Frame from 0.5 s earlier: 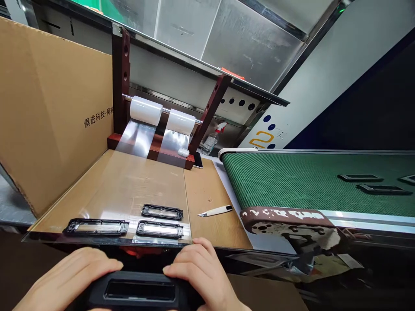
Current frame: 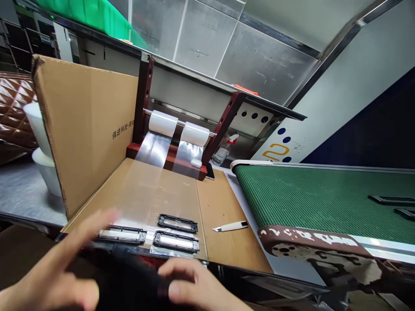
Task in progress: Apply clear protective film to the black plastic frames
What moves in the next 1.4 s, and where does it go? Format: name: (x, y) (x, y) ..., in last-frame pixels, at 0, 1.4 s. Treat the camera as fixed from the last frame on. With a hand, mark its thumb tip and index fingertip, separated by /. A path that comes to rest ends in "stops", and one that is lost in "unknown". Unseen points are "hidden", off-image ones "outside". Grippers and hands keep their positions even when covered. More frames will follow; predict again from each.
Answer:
black plastic frame: (133, 276) (129, 215)
left hand: (96, 269)/(106, 251) (119, 184)/(128, 191)
right hand: (165, 292)/(156, 280) (141, 225)/(141, 209)

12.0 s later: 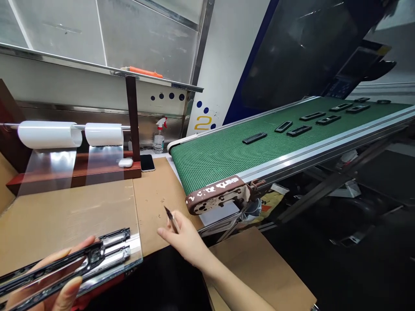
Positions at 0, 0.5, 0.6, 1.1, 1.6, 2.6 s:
black plastic frame: hidden hidden hidden (128, 221) (112, 220) (107, 226)
white utility knife: (172, 220) (168, 199) (167, 197) (179, 204) stops
right hand: (158, 230)/(164, 230) (169, 208)/(161, 205) (164, 209)/(160, 203) (143, 220)/(141, 208) (129, 222)/(125, 211) (122, 229)/(121, 216)

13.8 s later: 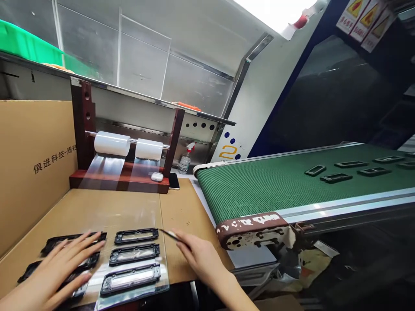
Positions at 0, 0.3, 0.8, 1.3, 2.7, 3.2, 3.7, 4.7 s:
white utility knife: (174, 236) hidden hidden hidden hidden (170, 239) (152, 247) (103, 270)
left hand: (87, 268)/(104, 244) (106, 279)/(119, 244) (105, 284)/(119, 246) (105, 280)/(118, 246) (113, 253)/(121, 228) (108, 250)/(119, 225) unknown
right hand: (179, 244)/(171, 232) (141, 267)/(131, 259) (139, 268)/(127, 262) (170, 259)/(158, 256) (158, 240)/(148, 239) (183, 238)/(173, 236) (93, 276)/(78, 266) (117, 273)/(105, 264)

